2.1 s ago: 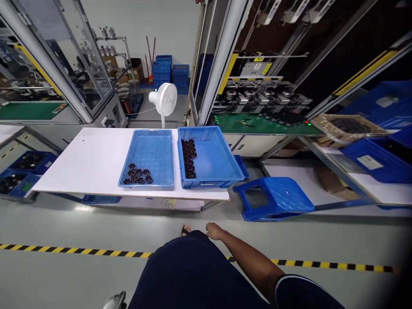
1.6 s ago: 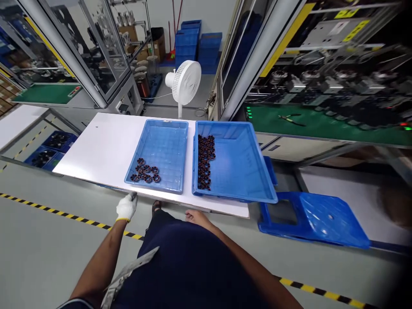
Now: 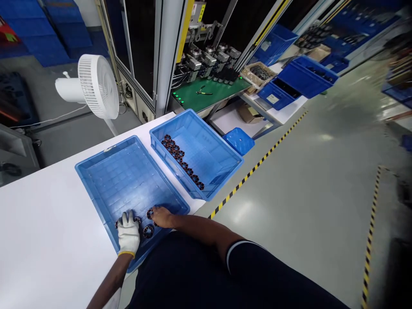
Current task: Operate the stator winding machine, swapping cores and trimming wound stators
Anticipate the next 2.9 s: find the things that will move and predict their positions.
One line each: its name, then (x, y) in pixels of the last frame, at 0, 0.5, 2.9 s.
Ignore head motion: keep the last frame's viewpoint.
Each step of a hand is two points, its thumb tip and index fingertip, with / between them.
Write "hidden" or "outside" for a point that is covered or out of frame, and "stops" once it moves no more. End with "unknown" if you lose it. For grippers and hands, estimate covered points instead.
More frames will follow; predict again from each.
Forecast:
black copper-wound stator: (151, 214) (193, 154) hidden
right hand: (155, 220)/(155, 219) (196, 161)/(191, 158) (161, 232)/(153, 229)

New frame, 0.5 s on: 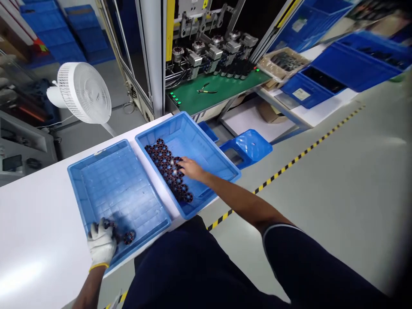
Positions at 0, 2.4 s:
right hand: (180, 171)/(176, 167) (134, 242)/(129, 237)

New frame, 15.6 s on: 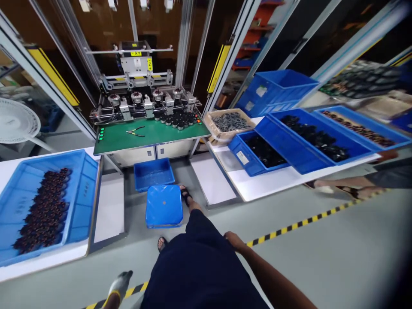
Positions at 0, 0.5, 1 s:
blue plastic stool: (164, 206) (169, 189) (170, 169)

